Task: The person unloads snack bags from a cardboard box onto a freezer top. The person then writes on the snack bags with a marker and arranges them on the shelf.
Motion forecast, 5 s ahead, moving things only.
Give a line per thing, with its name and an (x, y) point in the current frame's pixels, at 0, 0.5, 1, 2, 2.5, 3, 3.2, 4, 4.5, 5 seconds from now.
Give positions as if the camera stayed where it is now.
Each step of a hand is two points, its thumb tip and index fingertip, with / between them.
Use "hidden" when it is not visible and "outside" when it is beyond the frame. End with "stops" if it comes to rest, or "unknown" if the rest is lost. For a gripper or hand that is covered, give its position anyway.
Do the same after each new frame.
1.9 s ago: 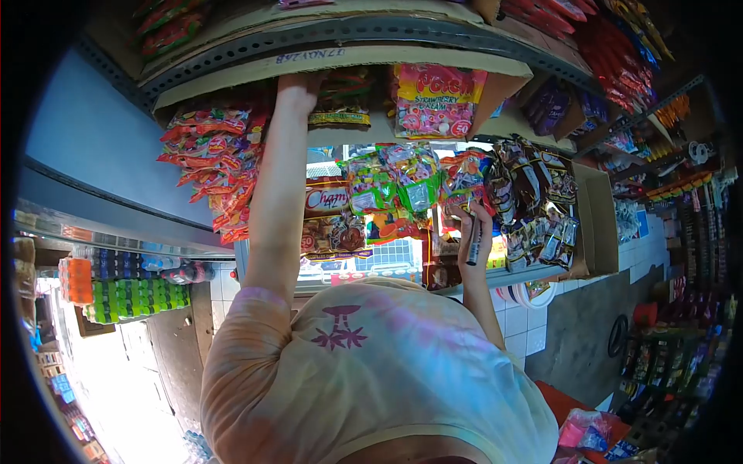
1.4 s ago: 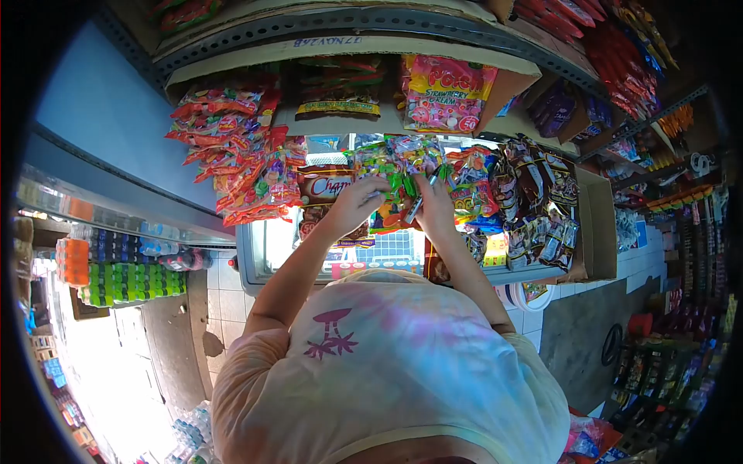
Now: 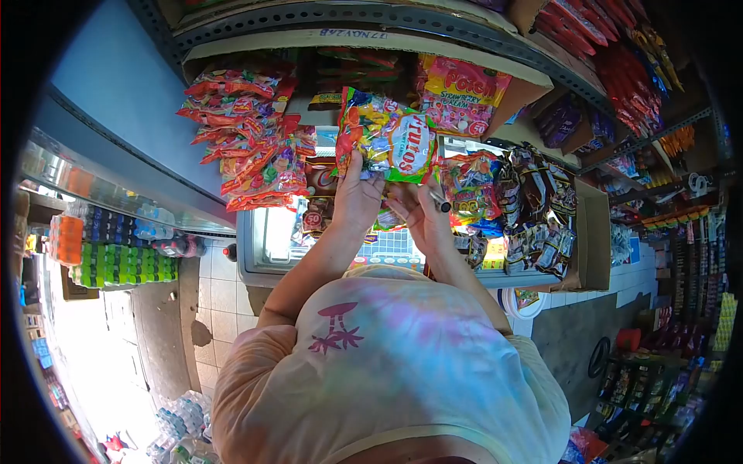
black and silver marker: (435, 197) (504, 181) (500, 135) (506, 165) (489, 182) (491, 184) (491, 181) (476, 189) (464, 196) (461, 213)
green Frutos candy bag: (388, 139) (419, 137) (414, 132) (430, 168) (421, 176) (422, 181) (416, 181) (391, 189) (383, 184) (401, 200)
left hand: (353, 154)/(365, 145) (347, 171)/(367, 156) (408, 190)/(386, 127) (389, 167)/(377, 129) (382, 155)/(378, 136) (382, 158)/(381, 148) (373, 153)/(367, 146) (358, 151)/(360, 143) (334, 141)/(336, 136) (334, 253)/(341, 231)
right hand: (429, 184)/(424, 171) (485, 150)/(491, 143) (466, 93)/(477, 92) (491, 130)/(488, 134) (475, 145)/(476, 150) (470, 148)/(472, 153) (470, 147)/(471, 151) (444, 175)/(460, 159) (433, 191)/(450, 160) (424, 203)/(453, 173)

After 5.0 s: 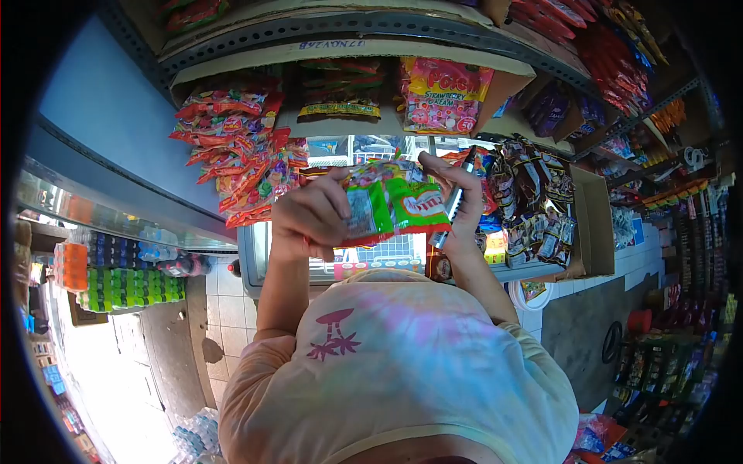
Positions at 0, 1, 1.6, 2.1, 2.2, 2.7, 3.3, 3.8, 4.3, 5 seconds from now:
black and silver marker: (450, 211) (482, 171) (519, 129) (489, 177) (489, 178) (479, 173) (461, 174) (472, 173) (463, 178) (456, 191)
green Frutos candy bag: (389, 203) (427, 235) (458, 228) (413, 206) (412, 205) (402, 200) (402, 209) (403, 209) (397, 204) (396, 203)
left hand: (326, 260)/(332, 239) (426, 298)/(428, 287) (410, 200)/(432, 189) (387, 195)/(392, 178) (384, 192)/(389, 176) (365, 180)/(372, 174) (365, 180)/(373, 176) (365, 179)/(373, 175) (353, 173)/(368, 173) (349, 172)/(366, 169)
right hand: (414, 204)/(439, 172) (495, 157)/(470, 148) (544, 126)/(519, 106) (472, 166)/(473, 153) (464, 170)/(472, 155) (460, 169)/(470, 155) (433, 175)/(446, 151) (443, 163)/(452, 149) (434, 176)/(448, 153) (419, 201)/(448, 156)

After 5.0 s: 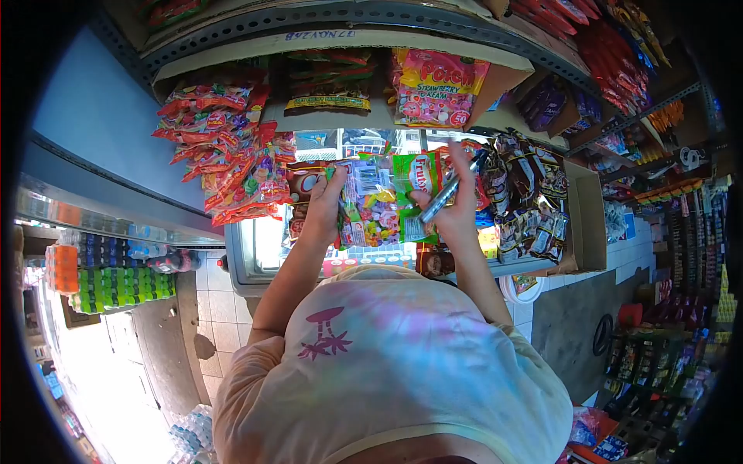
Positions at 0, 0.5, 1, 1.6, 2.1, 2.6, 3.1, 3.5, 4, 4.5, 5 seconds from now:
black and silver marker: (449, 189) (458, 209) (499, 200) (534, 293) (497, 246) (436, 166) (421, 166) (427, 192) (423, 189) stops
green Frutos candy bag: (387, 201) (388, 201) (361, 195) (370, 192) (388, 201) (386, 205) stops
left hand: (337, 169)/(355, 165) (343, 171)/(359, 168) (315, 172)/(335, 168) (319, 168)/(340, 164) (409, 254)/(424, 220) (425, 280)/(430, 242) (399, 220)/(390, 191) (399, 225)/(382, 185) stops
right hand: (411, 200)/(441, 153) (433, 184)/(443, 168) (483, 184)/(484, 170) (542, 278)/(545, 277) (490, 225)/(498, 212) (418, 173)/(426, 159) (410, 160)/(414, 145) (400, 189)/(396, 189) (395, 188)/(405, 190) (396, 188)/(406, 194) (401, 183)/(410, 190)

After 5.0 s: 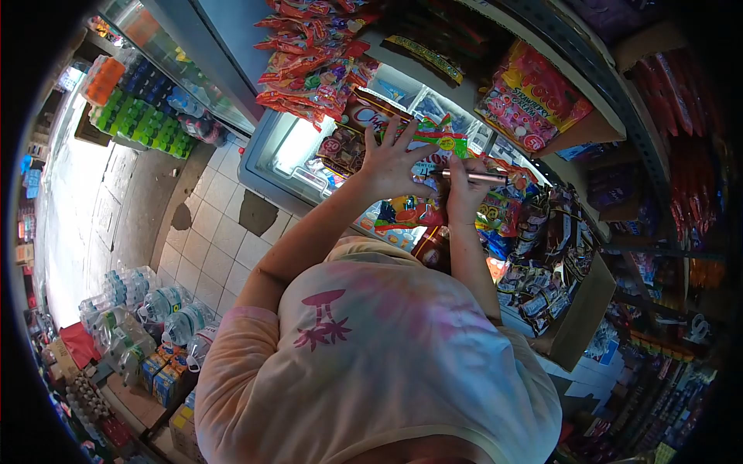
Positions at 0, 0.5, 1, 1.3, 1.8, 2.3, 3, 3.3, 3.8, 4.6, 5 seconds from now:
black and silver marker: (474, 176) (473, 173) (512, 369) (540, 379) (494, 303) (488, 325) (562, 248) (554, 243) (554, 252) (544, 263) (412, 200)
green Frutos candy bag: (421, 177) (421, 177) (421, 177) (421, 177) (421, 177) (421, 177) (401, 205) (406, 209) (417, 79) hidden hidden
right hand: (450, 158)/(455, 170) (457, 157)/(460, 167) (475, 398)/(542, 386) (489, 440)/(494, 244) (463, 315)/(398, 172) (582, 343)/(561, 285) (551, 238)/(560, 218) (540, 233)/(549, 214) (550, 242)/(556, 223) (555, 258)/(545, 234) (409, 203)/(402, 180)

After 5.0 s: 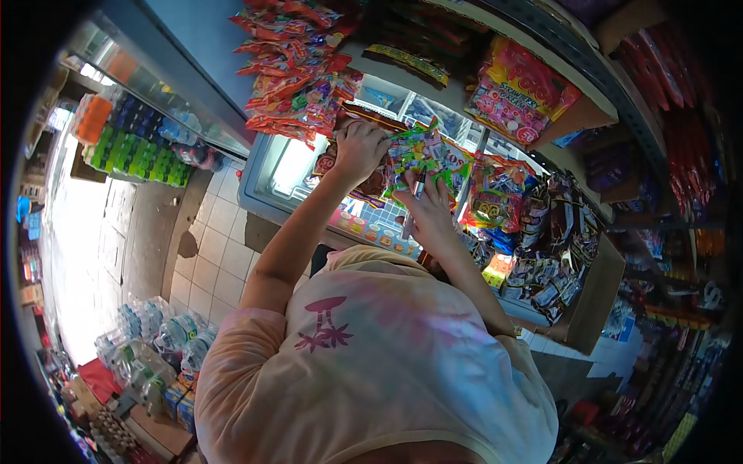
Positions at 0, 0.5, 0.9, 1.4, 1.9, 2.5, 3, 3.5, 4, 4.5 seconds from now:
black and silver marker: (412, 209) (479, 176) (483, 174) (452, 171) (469, 176) (495, 182) (490, 171) (479, 155) (470, 178) (463, 177)
green Frutos candy bag: (426, 166) (420, 178) (418, 180) (424, 192) (405, 175) (420, 171) (416, 181) (424, 176) (432, 177) (432, 177)
left hand: (388, 143)/(384, 135) (382, 113)/(379, 126) (395, 167)/(403, 159) (382, 174)/(380, 136) (372, 139)/(383, 132) (371, 140)/(374, 148) (366, 133)/(378, 140) (425, 192)/(429, 163) (432, 200)/(429, 151) (431, 199)/(428, 151)
right hand: (409, 213)/(399, 191) (454, 169)/(460, 164) (460, 160)/(467, 160) (421, 170)/(426, 160) (443, 173)/(455, 148) (481, 161)/(486, 161) (476, 151)/(476, 153) (471, 148)/(473, 146) (448, 165)/(452, 165) (442, 163)/(446, 173)

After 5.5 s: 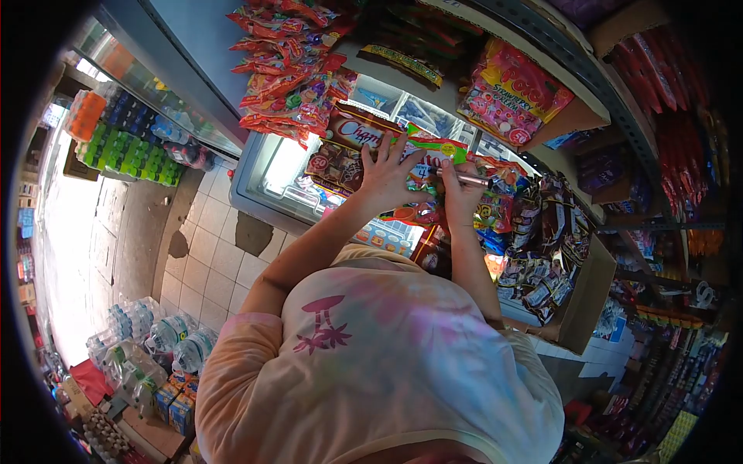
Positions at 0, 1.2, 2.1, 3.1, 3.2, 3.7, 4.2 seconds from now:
black and silver marker: (462, 177) (475, 206) (491, 208) (547, 248) (550, 255) (550, 272) (539, 277)
green Frutos candy bag: (424, 177) (418, 164) (433, 166) (442, 171) (443, 173) (469, 169) (469, 169)
red and multicolored candy bag: (497, 195) (497, 195) (497, 195) (497, 195) (497, 195) (503, 199) (533, 183)
left hand: (427, 200)/(421, 152) (396, 208)/(388, 168) outside (430, 217)/(447, 199) (430, 215)/(450, 201) (491, 208)/(516, 202) (503, 181)/(512, 170)
right hand: (447, 164)/(449, 174) (451, 193)/(467, 179) (480, 196)/(489, 185) (547, 222)/(557, 213) (551, 232)/(562, 222) (554, 250)/(565, 240) (536, 252)/(560, 244)

